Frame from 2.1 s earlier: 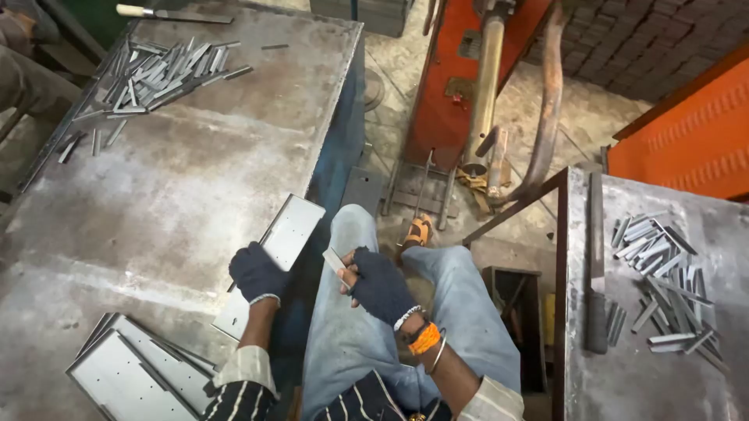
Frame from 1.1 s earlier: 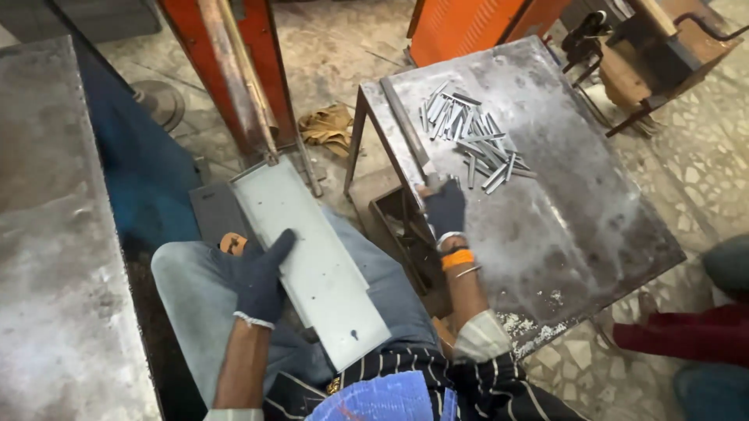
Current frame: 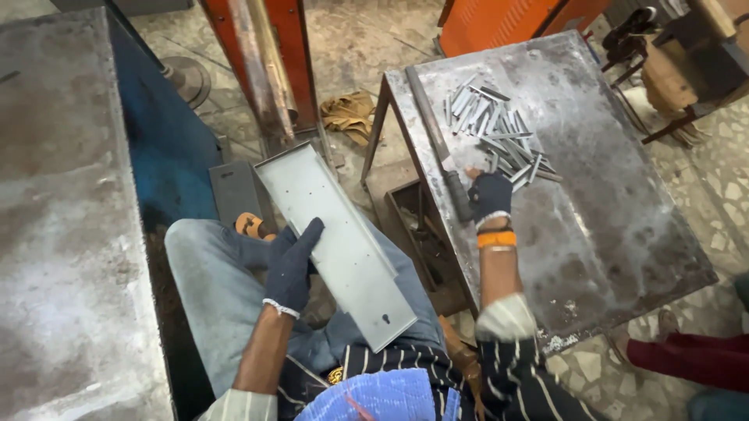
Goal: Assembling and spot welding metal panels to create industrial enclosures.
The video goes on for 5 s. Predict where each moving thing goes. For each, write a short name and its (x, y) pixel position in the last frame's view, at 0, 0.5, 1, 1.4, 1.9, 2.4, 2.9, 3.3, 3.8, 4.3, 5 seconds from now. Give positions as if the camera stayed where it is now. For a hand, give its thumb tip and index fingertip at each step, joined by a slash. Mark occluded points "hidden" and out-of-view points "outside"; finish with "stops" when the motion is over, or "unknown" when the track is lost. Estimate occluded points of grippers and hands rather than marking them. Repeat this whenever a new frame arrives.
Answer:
grey sheet metal panel: (335, 244) (308, 237) (275, 247) (245, 261) (236, 265) (230, 239) (222, 213) (219, 223) (222, 203) (198, 164) (204, 180)
flat metal spacer bar: (465, 178) (327, 238) (288, 240) (282, 253) (293, 232) (294, 202) (289, 177) (288, 185) (294, 174) (278, 156) (285, 173)
small metal channel strip: (474, 173) hidden hidden hidden (285, 211) (289, 188) (281, 157) (281, 169) (282, 148) hidden hidden
left hand: (316, 226)/(321, 219) (307, 237)/(313, 228) (289, 249)/(293, 239) (265, 258)/(268, 248) (256, 254)/(254, 237) (256, 227)/(256, 211) (241, 187)/(240, 169) (242, 197)/(238, 178) (255, 207)/(245, 181) (230, 163)/(225, 139) (237, 179)/(229, 149)
right hand: (476, 181)/(468, 170) (317, 248)/(325, 236) (298, 250)/(301, 244) (283, 257)/(274, 235) (295, 245)/(291, 215) (296, 225)/(292, 193) (279, 188)/(295, 185) (275, 198)/(292, 194) (285, 173)/(302, 177) (282, 173)/(289, 163) (285, 191)/(294, 186)

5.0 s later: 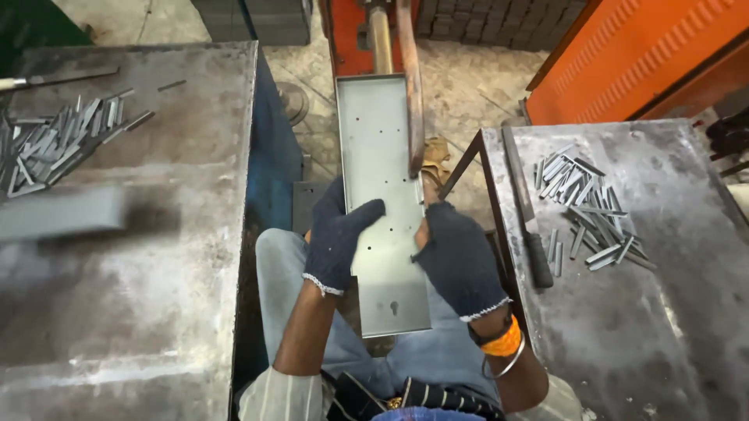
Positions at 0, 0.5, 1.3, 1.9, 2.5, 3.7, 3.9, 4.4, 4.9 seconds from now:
grey sheet metal panel: (384, 207) (392, 207) (180, 386) outside stops
grey sheet metal panel: (58, 214) (58, 214) (58, 214) (58, 214) (126, 246) (147, 274) (252, 255) (568, 272) (551, 276)
flat metal spacer bar: (423, 208) (433, 216) (222, 357) (228, 348) (268, 301) (298, 282) (354, 258) (541, 224) (553, 232)
small metal channel strip: (552, 244) (552, 244) (552, 244) (552, 244) (552, 244) (552, 244) (554, 242) (559, 237) (564, 232)
left hand: (379, 206)/(375, 178) (386, 207)/(384, 184) (152, 396)/(153, 397) (186, 324)/(148, 317) (237, 249)/(205, 218) (229, 268)/(196, 264) (219, 257)/(226, 231) (375, 256)/(377, 248) (380, 257)/(383, 248)
right hand: (420, 224)/(428, 221) (428, 235)/(434, 229) (232, 359)/(248, 352) (240, 347)/(249, 348) (277, 299)/(283, 299) (310, 281)/(310, 280) (363, 260)/(364, 257) (533, 240)/(541, 243) (552, 238)/(576, 252)

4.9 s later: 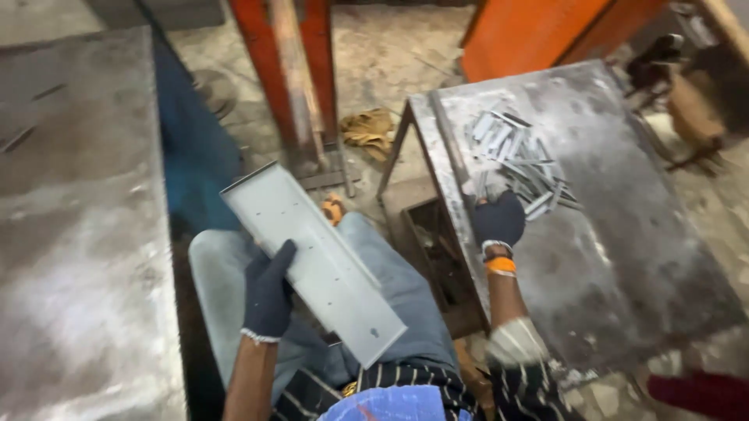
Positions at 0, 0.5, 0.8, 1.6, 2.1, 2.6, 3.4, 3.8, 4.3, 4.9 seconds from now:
grey sheet metal panel: (314, 263) (261, 272) (265, 274) (243, 287) (235, 263) (258, 234) (255, 230) (252, 201) (242, 187) (254, 211)
flat metal spacer bar: (470, 189) (282, 270) (275, 250) (311, 252) (303, 230) (320, 205) (318, 196) (319, 197) (312, 189) (322, 208)
small metal channel strip: (481, 187) hidden hidden hidden (282, 222) (297, 183) (296, 176) hidden hidden hidden
left hand: (287, 247)/(293, 237) (267, 266)/(269, 253) (277, 271)/(277, 257) (270, 276)/(271, 260) (271, 257)/(257, 237) (271, 214)/(268, 192) (269, 214)/(268, 190) (265, 195)/(265, 171) (259, 184)/(254, 157) (270, 210)/(263, 180)
right hand: (470, 195)/(494, 205) (283, 280)/(288, 262) (280, 254)/(287, 248) (306, 255)/(318, 222) (305, 250)/(300, 224) (315, 213)/(328, 214) (307, 208)/(321, 205) (309, 201)/(326, 199) (311, 207)/(325, 205) (323, 224)/(322, 193)

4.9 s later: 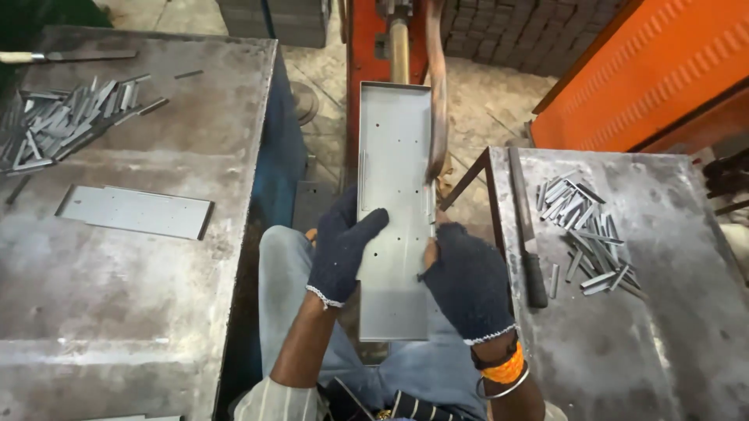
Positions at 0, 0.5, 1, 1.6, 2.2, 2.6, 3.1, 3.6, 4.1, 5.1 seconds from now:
grey sheet metal panel: (394, 213) (205, 337) outside outside stops
grey sheet metal panel: (135, 212) (135, 212) (135, 212) (135, 212) (205, 250) (217, 277) (216, 245) (342, 239) (393, 256) (379, 261)
flat metal spacer bar: (433, 225) (249, 322) (232, 352) (217, 279) (254, 277) (266, 269) (355, 247) (517, 252) (546, 246) (395, 258)
small metal channel strip: (554, 281) (554, 281) (554, 281) (554, 281) (554, 281) (554, 281) (554, 281) (554, 281) (562, 248) hidden
left hand: (383, 216)/(378, 186) (205, 342)/(190, 332) outside (209, 255)/(184, 245) (243, 258)/(193, 226) (241, 268)/(185, 276) (217, 260)/(235, 231) (340, 235)/(339, 228) (382, 244)/(378, 235) (380, 268)/(382, 260)
right hand: (431, 239)/(437, 210) (265, 329)/(283, 322) (249, 351)/(254, 349) (221, 294)/(217, 283) (256, 288)/(255, 282) (269, 281)/(268, 274) (358, 260)/(357, 249) (512, 259)/(519, 254) (562, 259)/(572, 265) (398, 267)/(402, 263)

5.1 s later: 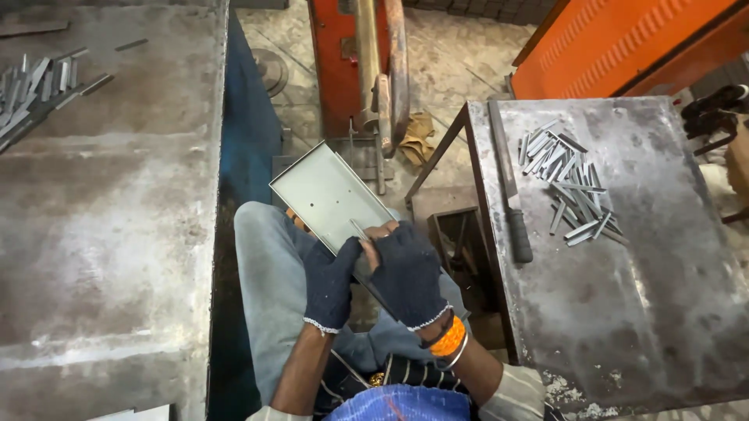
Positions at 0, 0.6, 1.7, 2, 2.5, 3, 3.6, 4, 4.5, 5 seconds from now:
grey sheet metal panel: (351, 236) (353, 247) (391, 206) (386, 204) (379, 170) (378, 153) (378, 178) (253, 249) outside outside
flat metal spacer bar: (362, 232) (390, 220) (418, 180) (413, 182) (415, 171) (416, 164) (421, 187) (305, 219) (201, 335) (235, 291)
small metal channel strip: hidden (382, 205) (409, 167) (404, 171) hidden hidden (413, 165) hidden hidden hidden
left hand: (351, 243)/(355, 235) (347, 240)/(352, 229) (376, 189)/(370, 169) (373, 193)/(367, 170) (368, 150)/(365, 130) (370, 138)/(368, 116) (373, 171)/(371, 147) (271, 237)/(251, 214) outside (186, 242)/(145, 229)
right hand: (366, 241)/(369, 236) (386, 229)/(392, 215) (407, 188)/(421, 188) (406, 189)/(417, 192) (412, 181)/(422, 179) (412, 181)/(420, 177) (423, 200)/(429, 200) (310, 231)/(327, 230) (208, 343)/(221, 335) (241, 297)/(252, 292)

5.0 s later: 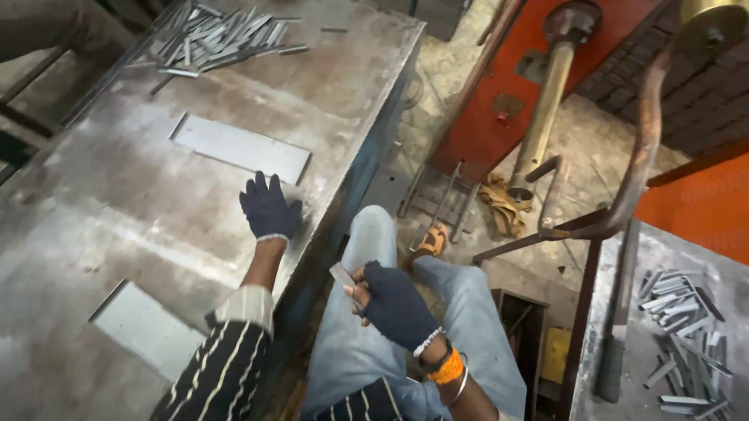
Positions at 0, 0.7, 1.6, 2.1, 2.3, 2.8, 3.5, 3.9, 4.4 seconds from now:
grey sheet metal panel: (240, 149) (300, 202) (421, 290) (495, 329) (488, 328) (500, 317) (471, 297) (487, 316) (491, 308)
flat metal spacer bar: (343, 278) (379, 271) (522, 303) (671, 362) (667, 357) (606, 318) (513, 314) (557, 336) (569, 318)
small metal channel strip: (659, 374) (659, 374) (659, 374) (659, 374) (680, 362) hidden hidden hidden (567, 301)
left hand: (299, 203)/(274, 177) (337, 208)/(301, 169) (443, 264)/(444, 255) (532, 310)/(528, 296) (525, 310)/(521, 296) (519, 307)/(519, 299) (484, 311)/(486, 302) (490, 313)/(487, 304) (509, 317)/(497, 290)
right hand: (347, 288)/(354, 287) (380, 275)/(382, 276) (525, 311)/(521, 302) (672, 365)/(688, 377) (661, 359)/(671, 367) (614, 339)/(620, 344) (517, 330)/(522, 321) (551, 331)/(578, 329) (561, 332)/(574, 310)

